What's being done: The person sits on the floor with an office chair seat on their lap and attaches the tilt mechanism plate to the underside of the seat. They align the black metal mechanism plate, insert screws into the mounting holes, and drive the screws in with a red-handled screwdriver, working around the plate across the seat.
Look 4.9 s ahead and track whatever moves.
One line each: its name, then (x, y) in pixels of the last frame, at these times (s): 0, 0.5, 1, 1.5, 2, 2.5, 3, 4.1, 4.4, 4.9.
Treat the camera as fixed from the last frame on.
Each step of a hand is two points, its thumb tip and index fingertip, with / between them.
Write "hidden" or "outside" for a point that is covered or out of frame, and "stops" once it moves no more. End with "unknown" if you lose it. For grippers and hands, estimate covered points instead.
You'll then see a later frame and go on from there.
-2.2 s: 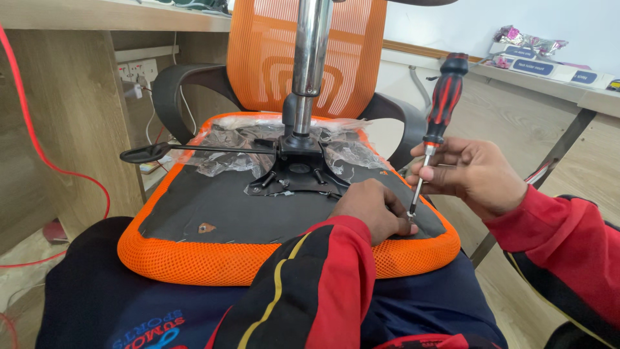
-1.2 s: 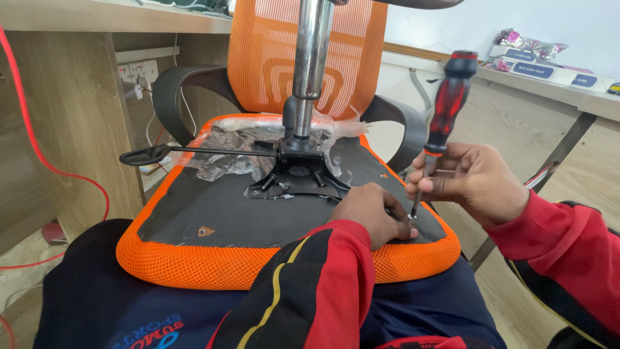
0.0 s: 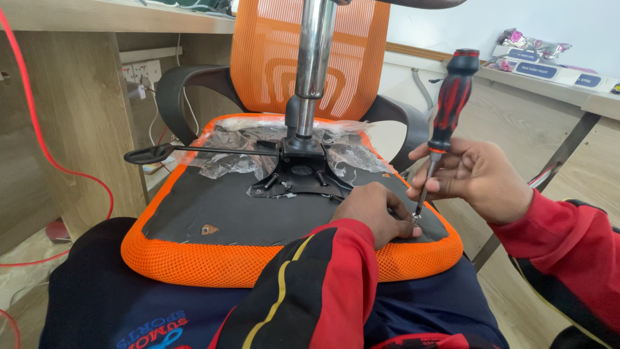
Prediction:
red and black screwdriver: (443, 131) (450, 127) (470, 127) (440, 158) (438, 158) (445, 143) (447, 143) (427, 130) (417, 127) (413, 127)
small metal screw: (416, 219) (413, 216) (394, 190) hidden hidden hidden hidden hidden hidden hidden
left hand: (419, 235)/(406, 225) (420, 231)/(405, 222) (391, 200)/(381, 195) (335, 189)/(324, 182) (348, 202)/(330, 187) (349, 207)/(322, 177) (351, 205)/(320, 177) stops
right hand: (430, 183)/(418, 158) (432, 178)/(421, 153) (444, 166)/(437, 143) (418, 188)/(418, 175) (416, 191)/(414, 179) (419, 175)/(420, 166) (422, 167)/(424, 166) (405, 154)/(408, 148) (402, 154)/(402, 148) (393, 153)/(403, 149)

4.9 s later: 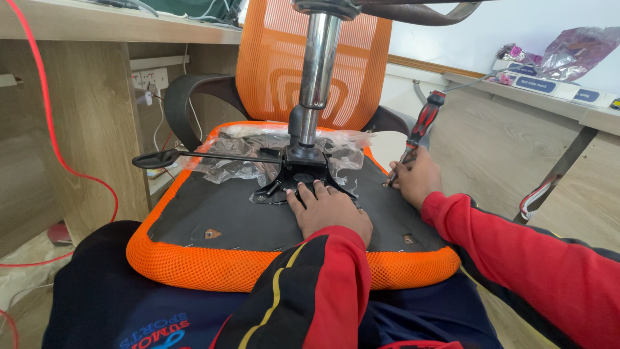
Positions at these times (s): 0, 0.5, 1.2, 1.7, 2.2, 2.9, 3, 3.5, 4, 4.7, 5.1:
red and black screwdriver: (415, 139) (416, 139) (419, 140) (413, 138) (414, 141) (413, 140) (414, 140) (413, 141) (412, 141) (373, 135) (363, 149)
left hand: (356, 212)/(326, 189) (356, 213)/(325, 190) (355, 213)/(321, 189) (363, 221)/(350, 215) (360, 230)/(356, 228) (271, 208)/(230, 189) (277, 211)/(239, 195) (279, 210)/(262, 189) (277, 214)/(272, 217) (277, 209)/(276, 208) (263, 197)/(262, 182)
right hand: (395, 164)/(405, 160) (393, 163)/(402, 161) (398, 164)/(403, 156) (392, 164)/(396, 161) (392, 165)/(395, 161) (391, 163)/(394, 160) (390, 164)/(394, 161) (390, 162)/(393, 160) (390, 164)/(393, 161) (349, 154)/(350, 154) (337, 168)/(340, 170)

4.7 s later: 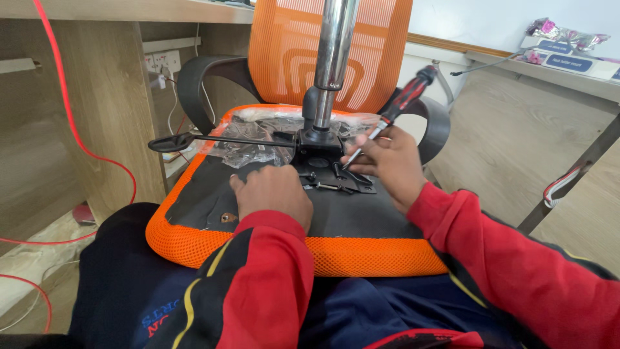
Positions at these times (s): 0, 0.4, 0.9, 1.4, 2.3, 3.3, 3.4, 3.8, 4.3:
red and black screwdriver: (388, 116) (377, 131) (378, 131) (374, 140) (320, 103) (301, 114) (297, 115) (288, 116) (293, 117)
left hand: (288, 193)/(287, 192) (273, 181)/(273, 165) (280, 179)/(275, 171) (288, 185)/(286, 178) (291, 188)/(279, 177) (290, 173)/(274, 179) (290, 174)/(275, 179) (292, 178)/(274, 181) (293, 181)/(274, 184)
right hand: (363, 136)/(363, 137) (349, 151)/(353, 153) (350, 157)/(353, 155) (358, 161)/(357, 164) (294, 138)/(298, 132) (284, 156)/(292, 152) (283, 159)/(291, 153) (278, 163)/(287, 158) (284, 164)/(285, 160)

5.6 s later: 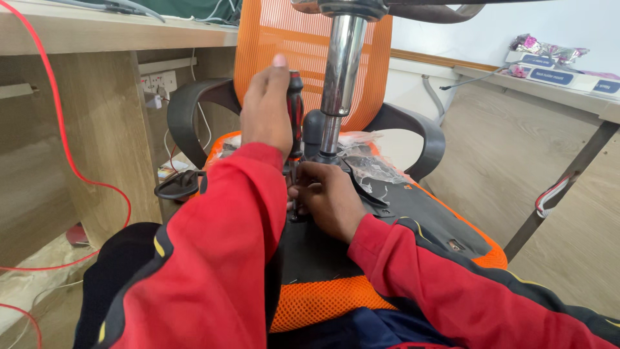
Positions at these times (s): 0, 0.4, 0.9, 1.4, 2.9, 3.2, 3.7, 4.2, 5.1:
red and black screwdriver: (295, 141) (303, 107) (301, 110) (302, 139) (300, 142) (303, 143) (297, 144) stops
left hand: (274, 59)/(283, 71) (290, 60)/(316, 86) (321, 88)/(289, 71) (280, 127)/(283, 121) (296, 199)/(285, 192) (293, 207)/(288, 190) (296, 208)/(284, 189) (293, 209)/(282, 184) (293, 210)/(286, 190)
right hand: (290, 190)/(297, 190) (303, 192)/(293, 184) (300, 172)/(283, 173) (294, 194)/(302, 188) (295, 182)/(289, 178) (288, 187)/(291, 182) (294, 186)/(288, 181) (291, 190)/(292, 179) (296, 184)/(289, 180)

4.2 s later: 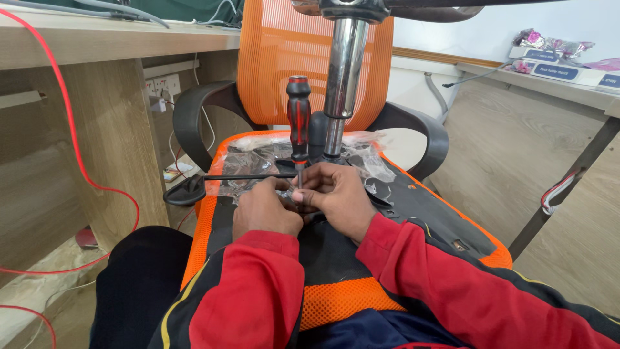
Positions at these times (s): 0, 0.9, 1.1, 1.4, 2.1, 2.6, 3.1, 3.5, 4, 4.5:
red and black screwdriver: (299, 147) (301, 149) (306, 148) (303, 150) (315, 149) (285, 148) (294, 147) (296, 146) (295, 146) (295, 141)
left hand: (298, 211)/(287, 187) (298, 212)/(290, 193) (303, 213)/(289, 192) (292, 212)/(289, 193) (297, 216)/(290, 192) (295, 206)/(289, 193) (302, 211)/(287, 192) (299, 208)/(282, 189) (299, 209)/(284, 191) (293, 143)/(284, 97)
right hand: (295, 193)/(296, 182) (300, 187)/(293, 183) (292, 188)/(295, 185) (297, 189)/(296, 182) (305, 190)/(299, 183) (291, 197)/(300, 192) stops

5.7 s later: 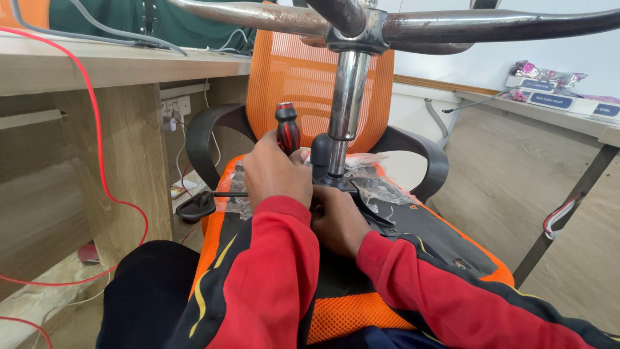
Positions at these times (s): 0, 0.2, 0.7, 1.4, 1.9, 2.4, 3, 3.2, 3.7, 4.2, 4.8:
red and black screwdriver: (290, 145) (297, 147) (302, 147) (312, 137) (299, 115) (325, 143) (301, 113) (303, 114) (309, 170) (284, 117) (304, 167)
left hand: (304, 153)/(289, 144) (309, 155)/(288, 141) (312, 147)/(313, 133) (325, 130)/(319, 123) (313, 91)/(314, 98) (336, 95)/(361, 102) (315, 93)/(325, 131) (317, 89)/(320, 123) (324, 101)/(343, 112) (296, 91)/(303, 125) (298, 213)/(290, 207)
right hand: (300, 216)/(302, 203) (309, 211)/(300, 197) (303, 219)/(304, 208) (303, 216)/(299, 205) (298, 216)/(311, 215) (304, 218)/(301, 202) (301, 223)/(305, 211) (308, 241)/(313, 227) (302, 224)/(308, 219) (296, 221)/(298, 211) (303, 219)/(301, 209)

